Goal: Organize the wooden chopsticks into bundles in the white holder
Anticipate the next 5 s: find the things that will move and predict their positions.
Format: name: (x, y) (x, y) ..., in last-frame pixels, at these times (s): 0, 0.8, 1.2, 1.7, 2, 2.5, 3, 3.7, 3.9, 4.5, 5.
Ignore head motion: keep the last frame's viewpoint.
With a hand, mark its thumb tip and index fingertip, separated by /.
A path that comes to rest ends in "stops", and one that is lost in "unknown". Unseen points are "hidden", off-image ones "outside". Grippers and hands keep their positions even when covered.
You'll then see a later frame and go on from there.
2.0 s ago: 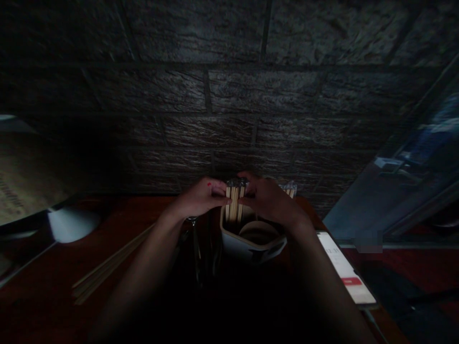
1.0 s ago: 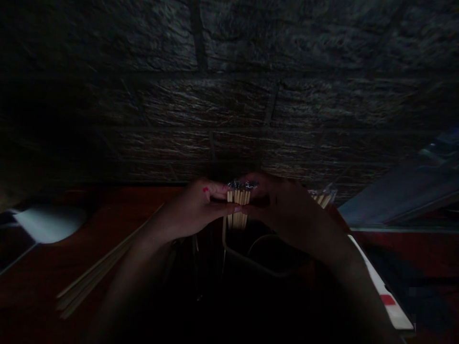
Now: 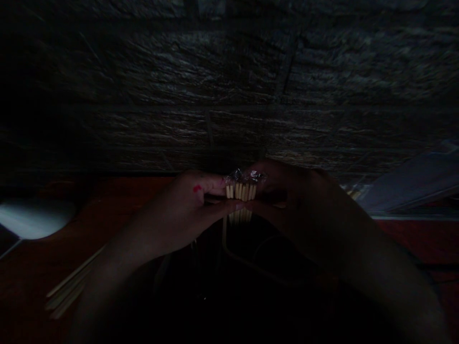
left hand: (249, 204)/(261, 199) (246, 211)/(260, 201) (242, 210)/(255, 202) (240, 203)/(252, 197) (239, 203)/(250, 197) (242, 203)/(253, 196) (242, 200)/(252, 193) (245, 202)/(254, 193) (247, 201)/(249, 191) (251, 194)/(254, 189) (252, 195)/(253, 178)
right hand: (252, 200)/(243, 191) (255, 203)/(240, 187) (252, 203)/(240, 189) (248, 202)/(241, 197) (248, 201)/(242, 198) (248, 200)/(246, 195) (252, 207)/(245, 198) (253, 201)/(248, 197) (253, 202)/(247, 196) (257, 202)/(247, 188) (263, 198)/(249, 178)

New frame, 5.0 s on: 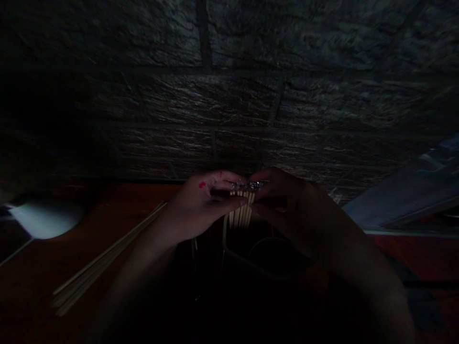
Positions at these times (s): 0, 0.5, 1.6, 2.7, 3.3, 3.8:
left hand: (249, 199)/(250, 187) (247, 200)/(248, 190) (237, 207)/(243, 196) (242, 201)/(250, 198) (240, 204)/(244, 200) (241, 202)/(248, 196)
right hand: (258, 202)/(247, 186) (258, 198)/(245, 188) (254, 202)/(246, 165) (246, 201)/(242, 170) (247, 204)/(243, 169) (249, 203)/(245, 168)

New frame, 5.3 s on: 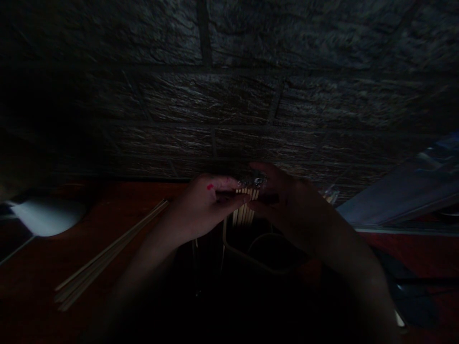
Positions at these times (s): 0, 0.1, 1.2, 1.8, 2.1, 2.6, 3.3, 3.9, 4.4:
left hand: (249, 196)/(257, 195) (250, 197)/(257, 194) (253, 193)/(255, 178) (254, 192)/(256, 178) (254, 195)/(256, 177) (256, 198)/(255, 174) (237, 188)/(229, 149) (217, 153)/(207, 127) (323, 214)/(301, 182)
right hand: (256, 199)/(248, 165) (255, 200)/(248, 165) (262, 198)/(251, 163) (262, 194)/(254, 165) (262, 197)/(253, 166) (261, 199)/(254, 161) (267, 194)/(267, 149) (427, 143)/(413, 137) (368, 208)/(354, 189)

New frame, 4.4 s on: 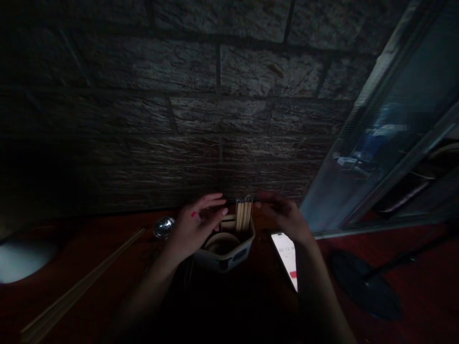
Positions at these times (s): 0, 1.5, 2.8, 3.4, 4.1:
left hand: (227, 209)/(224, 196) (239, 211)/(234, 197) (238, 203)/(234, 190) (233, 205)/(231, 191) (241, 206)/(241, 195)
right hand: (258, 205)/(258, 197) (242, 222)/(236, 212) (248, 217)/(243, 213) (241, 217)/(240, 216) (240, 217)/(239, 218)

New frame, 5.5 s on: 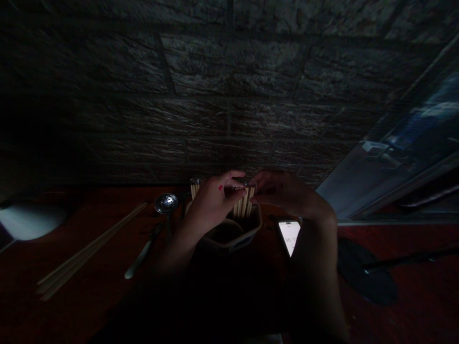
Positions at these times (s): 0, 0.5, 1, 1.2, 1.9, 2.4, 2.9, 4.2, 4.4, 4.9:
right hand: (252, 202)/(250, 189) (247, 202)/(245, 196) (250, 201)/(243, 199) (249, 202)/(243, 199) (247, 200)/(244, 200) (248, 204)/(245, 202) (249, 205)/(246, 203) (249, 205)/(248, 203) (250, 204)/(247, 200) (249, 206)/(250, 204)

